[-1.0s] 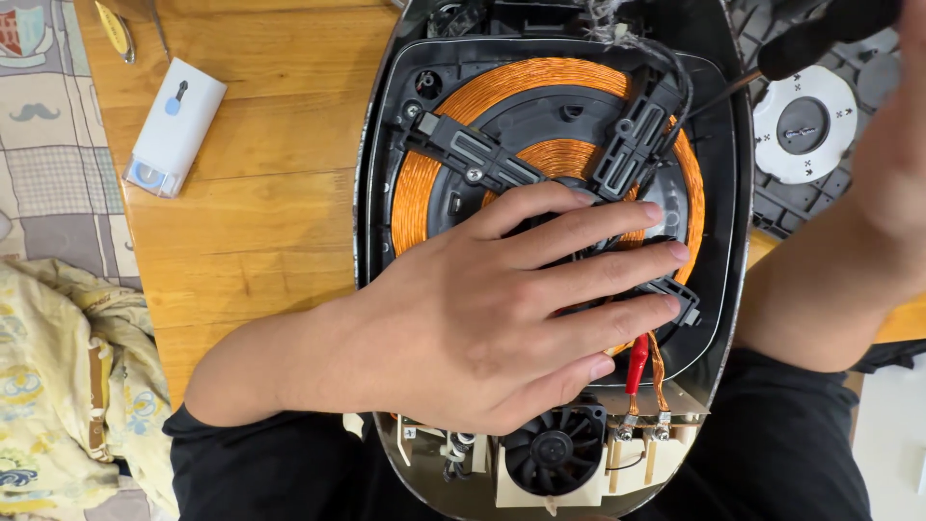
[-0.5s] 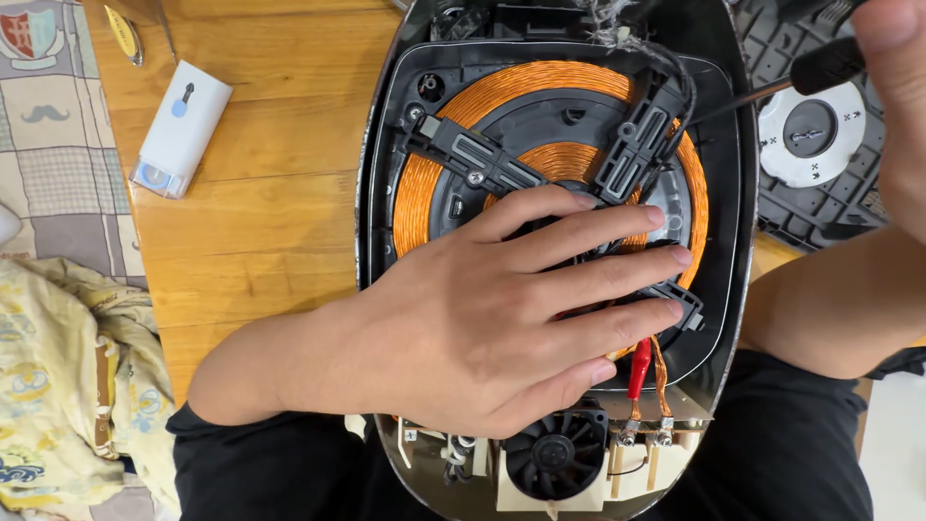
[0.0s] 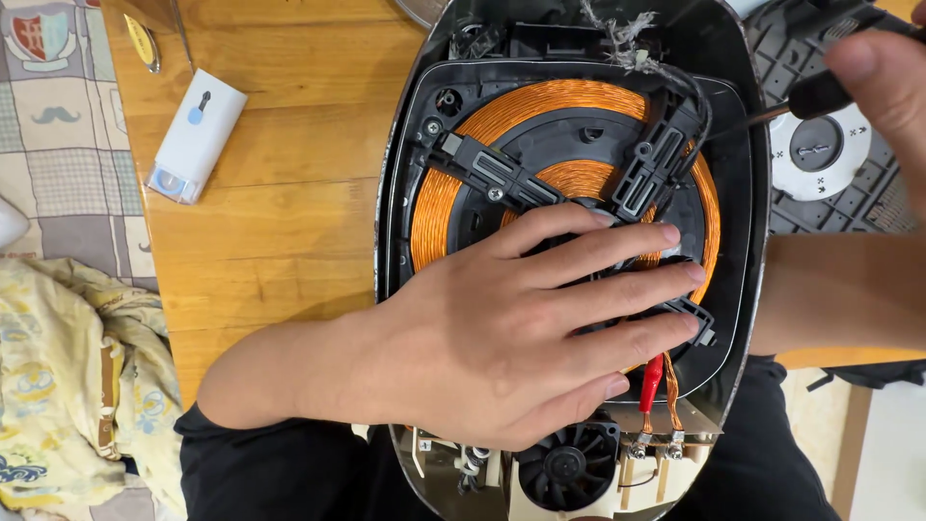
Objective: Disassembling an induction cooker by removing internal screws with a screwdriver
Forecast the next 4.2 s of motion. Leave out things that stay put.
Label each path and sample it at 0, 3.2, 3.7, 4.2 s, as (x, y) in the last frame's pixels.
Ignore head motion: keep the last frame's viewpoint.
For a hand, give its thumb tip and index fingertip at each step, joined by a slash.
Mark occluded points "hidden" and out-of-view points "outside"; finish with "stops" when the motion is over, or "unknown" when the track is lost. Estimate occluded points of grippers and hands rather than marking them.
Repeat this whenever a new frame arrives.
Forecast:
left hand: (619, 375)/(683, 323) (714, 149)/(752, 107) (715, 151)/(752, 109) (723, 146)/(741, 124)

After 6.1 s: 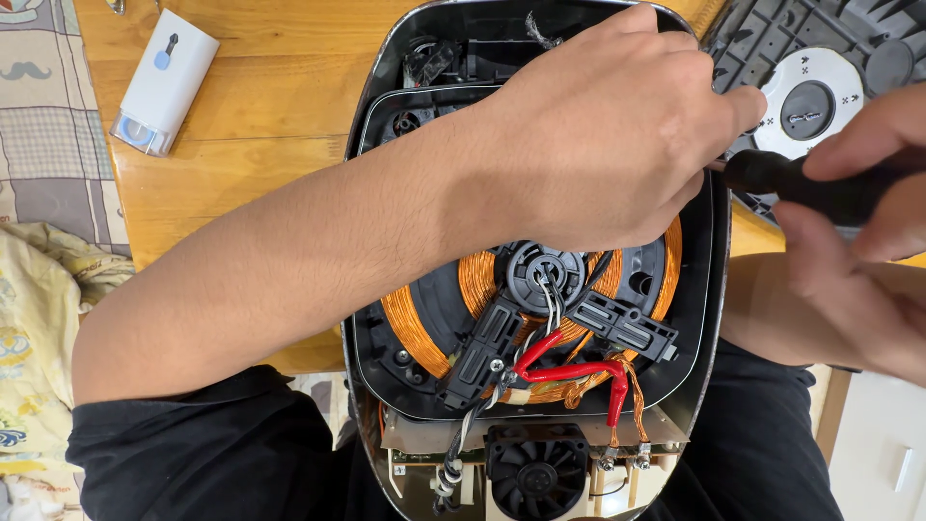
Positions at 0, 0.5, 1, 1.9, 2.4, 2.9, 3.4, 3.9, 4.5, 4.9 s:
left hand: (692, 142)/(711, 129) (688, 151)/(707, 132) (688, 158)/(700, 137) (679, 150)/(686, 141) (687, 151)/(695, 140) (691, 145)/(696, 136) (697, 145)/(703, 131) (692, 146)/(701, 132) (687, 150)/(691, 141) (682, 147)/(697, 130)

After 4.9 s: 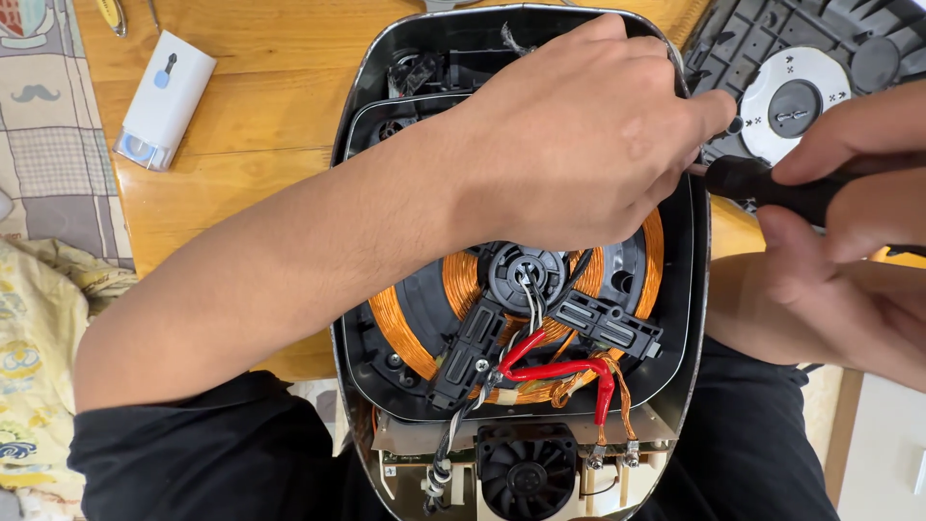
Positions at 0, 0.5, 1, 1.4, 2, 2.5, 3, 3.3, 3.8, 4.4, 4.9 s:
black-handled screwdriver: (764, 182) (763, 180) (762, 176) (767, 175) (770, 176) (764, 173) (759, 161) (760, 170) stops
left hand: (665, 148)/(678, 131) (664, 149)/(680, 126) (664, 151)/(680, 127) (667, 153)/(658, 150) (667, 151)/(664, 146) (662, 150)/(665, 146) (655, 149)/(670, 131) (657, 146)/(676, 125) (661, 145)/(678, 124) (661, 148)/(668, 131) (658, 149)/(670, 130)
right hand: (755, 242)/(828, 286) (776, 249)/(829, 279) (771, 242)/(838, 271) (773, 229)/(828, 267) (784, 234)/(834, 260) (774, 228)/(824, 257) (758, 217)/(833, 243) (757, 233)/(811, 250) (735, 215)/(808, 250) (750, 222)/(821, 258) (747, 220)/(818, 255)

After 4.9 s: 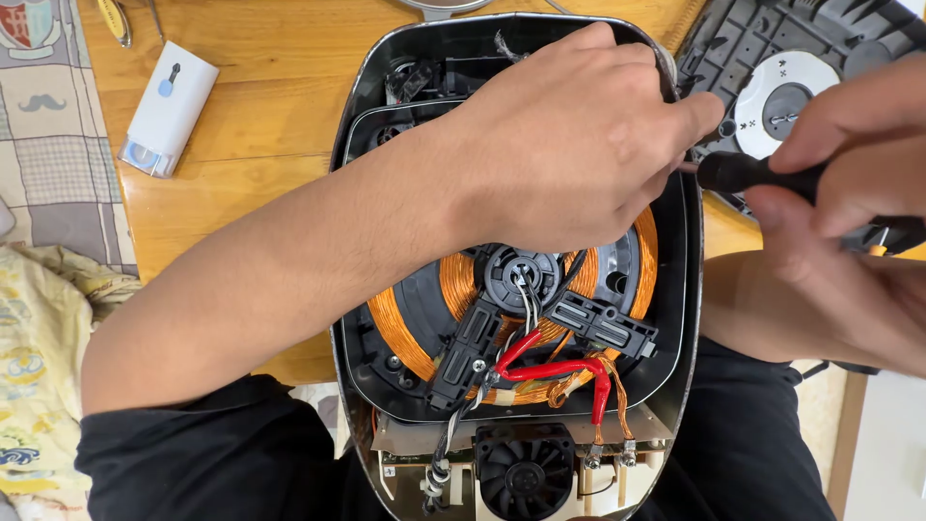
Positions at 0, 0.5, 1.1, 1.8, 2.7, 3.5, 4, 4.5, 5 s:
right hand: (743, 222)/(813, 257) (751, 227)/(818, 258) (751, 234)/(815, 269) (771, 239)/(814, 264) (774, 224)/(826, 263) (760, 246)/(827, 291) (761, 250)/(839, 295) (788, 244)/(845, 264) (783, 252)/(838, 251)

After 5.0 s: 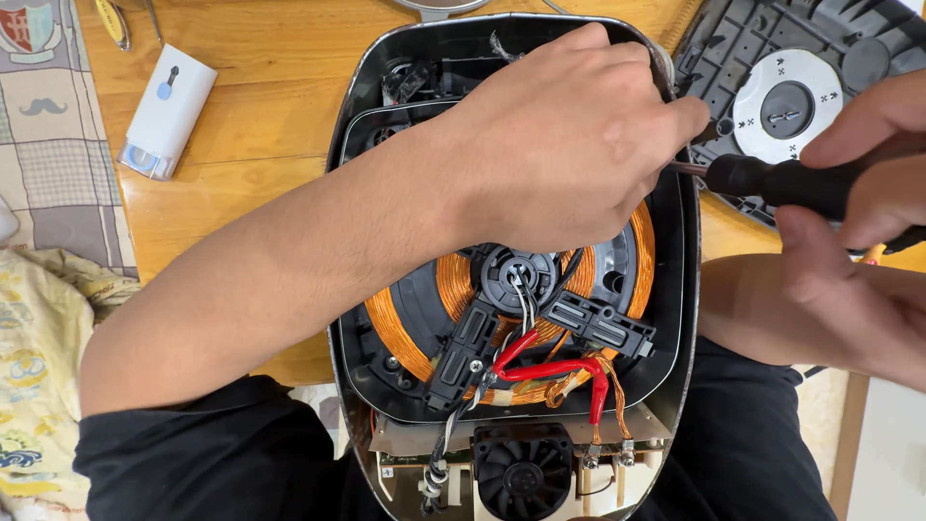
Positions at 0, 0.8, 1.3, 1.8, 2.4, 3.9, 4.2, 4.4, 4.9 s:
black-handled screwdriver: (767, 179) (782, 179) (783, 177) (776, 175) (788, 179) (790, 181) (784, 183) (789, 182) (780, 182)
right hand: (787, 249)/(843, 248) (802, 217)/(850, 246) (803, 208)/(843, 190) (807, 219)/(871, 230) (804, 215)/(847, 253) (798, 217)/(832, 255) (812, 229)/(856, 246) (808, 218)/(850, 264) (801, 232)/(864, 254)

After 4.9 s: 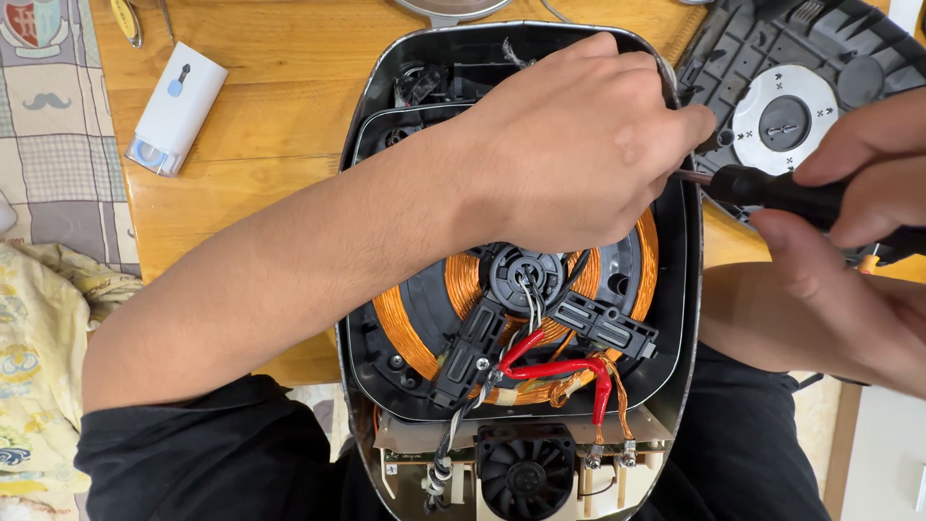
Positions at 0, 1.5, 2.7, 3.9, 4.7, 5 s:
right hand: (789, 239)/(847, 260) (775, 245)/(835, 260) (749, 260)/(824, 281) (757, 258)/(824, 284) (760, 239)/(819, 272) (767, 253)/(833, 276)

